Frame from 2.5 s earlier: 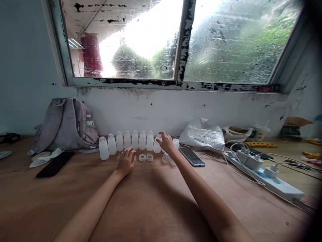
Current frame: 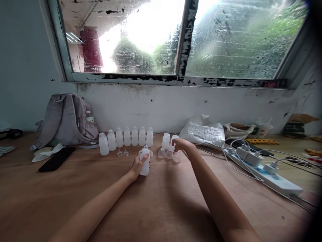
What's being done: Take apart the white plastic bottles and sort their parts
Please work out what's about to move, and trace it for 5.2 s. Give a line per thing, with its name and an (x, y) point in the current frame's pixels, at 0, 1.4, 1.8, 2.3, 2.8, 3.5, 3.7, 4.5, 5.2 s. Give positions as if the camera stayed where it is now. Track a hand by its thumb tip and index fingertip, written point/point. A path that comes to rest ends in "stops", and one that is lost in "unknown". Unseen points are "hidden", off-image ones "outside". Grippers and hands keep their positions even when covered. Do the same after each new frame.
white plastic bottle: (144, 165) (141, 164) (140, 162) (139, 158) (139, 159) (140, 161) (140, 162) (137, 156) (140, 151)
white screw ring: (145, 153) (144, 149) (144, 149) (143, 148) (145, 149) (145, 150) (146, 151) (148, 144) (150, 163)
clear silicone nipple: (146, 147) (146, 143) (145, 143) (145, 143) (147, 145) (148, 146) (149, 146) (151, 141) (150, 161)
left hand: (148, 153)/(149, 156) (144, 161)/(149, 160) (143, 160)/(147, 158) (146, 159)/(144, 153) (148, 160)/(146, 155) (149, 162)/(148, 159) (149, 163)/(148, 160) (142, 148)/(143, 149) (144, 152)/(139, 143)
right hand: (174, 152)/(172, 147) (144, 147)/(143, 147) (147, 143)/(146, 145) (143, 143)/(148, 146) (145, 144)/(147, 146) (150, 147)/(145, 143) (148, 145)/(147, 145) (151, 144)/(149, 141) (145, 144)/(143, 139)

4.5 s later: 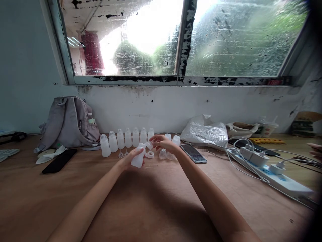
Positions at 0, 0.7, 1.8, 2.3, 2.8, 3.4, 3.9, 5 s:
white plastic bottle: (138, 157) (142, 152) (159, 141) stops
white screw ring: (149, 145) (151, 165) (150, 165) (143, 157) (141, 157) (141, 158) (149, 155) (152, 155)
clear silicone nipple: (151, 142) (151, 162) (150, 163) (143, 155) (140, 156) (140, 158) (131, 154) (130, 155)
left hand: (143, 149)/(144, 150) (145, 153)/(140, 144) (152, 165)/(150, 162) (146, 158)/(146, 156) (139, 154)/(141, 153) (138, 156)/(142, 154) (133, 155)/(133, 152) (130, 155)/(129, 151)
right hand: (152, 145)/(150, 142) (145, 145)/(144, 140) (160, 135)/(159, 135) (160, 134)/(159, 134) (140, 159)/(139, 153) (143, 162)/(140, 153) (148, 155)/(146, 148) (149, 152)/(149, 148)

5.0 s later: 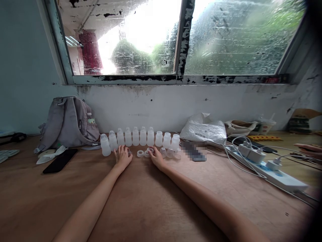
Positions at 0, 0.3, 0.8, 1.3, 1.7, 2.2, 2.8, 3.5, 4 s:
white plastic bottle: (150, 138) (150, 138) (150, 138) (150, 138) (150, 138) (150, 138) (150, 138) (149, 156) (148, 171)
clear bottle cap: (151, 130) (151, 130) (151, 130) (151, 130) (151, 130) (151, 130) (151, 130) (161, 151) (178, 151)
white screw ring: (151, 132) (151, 132) (151, 132) (151, 132) (151, 132) (151, 132) (151, 132) (158, 153) (157, 167)
left hand: (130, 154)/(129, 150) (133, 154)/(134, 147) (147, 161)/(146, 152) (147, 162)/(146, 152) (146, 161)/(146, 152) (148, 162)/(150, 156) (147, 161)/(148, 156) (150, 163)/(146, 151) (149, 178)/(149, 165)
right hand: (149, 151)/(149, 148) (150, 150)/(150, 146) (151, 150)/(150, 150) (153, 156)/(151, 153) (155, 157)/(150, 152) (181, 155)/(179, 150) (156, 134)/(155, 127) (158, 150)/(158, 148) (179, 144)/(180, 154)

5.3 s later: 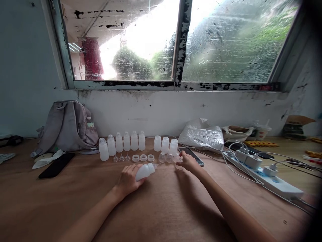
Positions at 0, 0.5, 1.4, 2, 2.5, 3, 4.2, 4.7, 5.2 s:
white plastic bottle: (143, 172) (143, 171) (142, 179) (143, 178) (143, 178) (144, 180) (137, 164) (138, 159) (149, 142)
white screw ring: (151, 168) (151, 165) (152, 166) (154, 167) (154, 167) (155, 170) (157, 173) stops
left hand: (144, 178)/(143, 166) (146, 178)/(144, 165) (142, 170)/(150, 180) (144, 171)/(150, 180) (143, 171)/(150, 181) (145, 174)/(150, 183) (136, 162)/(142, 164) (141, 163)/(138, 153) (143, 159)/(144, 156)
right hand: (177, 163)/(179, 157) (162, 159)/(162, 163) (157, 169)/(152, 157) (160, 159)/(162, 165) (161, 160)/(162, 164) (159, 166)/(158, 166) (158, 171)/(156, 167) (144, 152)/(143, 150) (152, 138)/(151, 137)

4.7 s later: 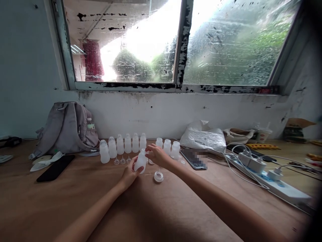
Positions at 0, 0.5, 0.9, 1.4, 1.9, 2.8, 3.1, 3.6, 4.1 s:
white plastic bottle: (141, 162) (151, 144) stops
white screw ring: (158, 177) (158, 177) (158, 175) (142, 170) (139, 175) (139, 179) (139, 179) (148, 169) (153, 168)
clear silicone nipple: (158, 175) (158, 175) (159, 173) (142, 169) (139, 174) (138, 173) (128, 168) stops
left hand: (143, 166)/(140, 156) (145, 162)/(146, 159) (162, 178)/(160, 169) (145, 174)/(145, 166) (141, 180)/(142, 170) (138, 173)/(140, 167) (129, 168)/(130, 167) stops
right hand: (147, 155)/(146, 152) (154, 140)/(153, 139) (155, 140)/(153, 140) (148, 141)/(149, 142) (141, 174)/(142, 175) (142, 175)/(142, 170) (140, 178)/(139, 175) (149, 168)/(149, 171) (154, 165)/(155, 167)

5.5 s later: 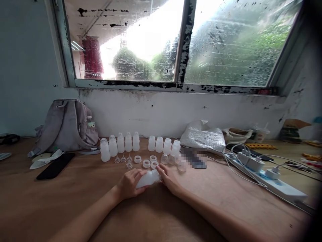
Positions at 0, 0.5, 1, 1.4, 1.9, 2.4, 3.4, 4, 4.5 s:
white plastic bottle: (147, 179) (151, 169) (148, 178) (150, 186) (136, 168) (132, 164) (138, 168) (133, 166) (136, 169)
clear bottle cap: (160, 174) (165, 168) (162, 172) (166, 174) (174, 159) (174, 164) (175, 167) hidden hidden
left hand: (146, 186)/(148, 173) (143, 177)/(142, 163) (148, 187)/(147, 170) (147, 177)/(154, 193) (133, 163)/(143, 167) (129, 161)/(138, 163) (143, 174)/(139, 171) (130, 162)/(139, 169) (135, 165)/(142, 174)
right hand: (159, 168)/(157, 174) (160, 166)/(162, 164) (160, 169)/(160, 171) (166, 164)/(171, 174) (171, 158)/(173, 155) (166, 162)/(168, 157) (140, 153)/(145, 158) (144, 154)/(144, 151) (149, 148)/(151, 153)

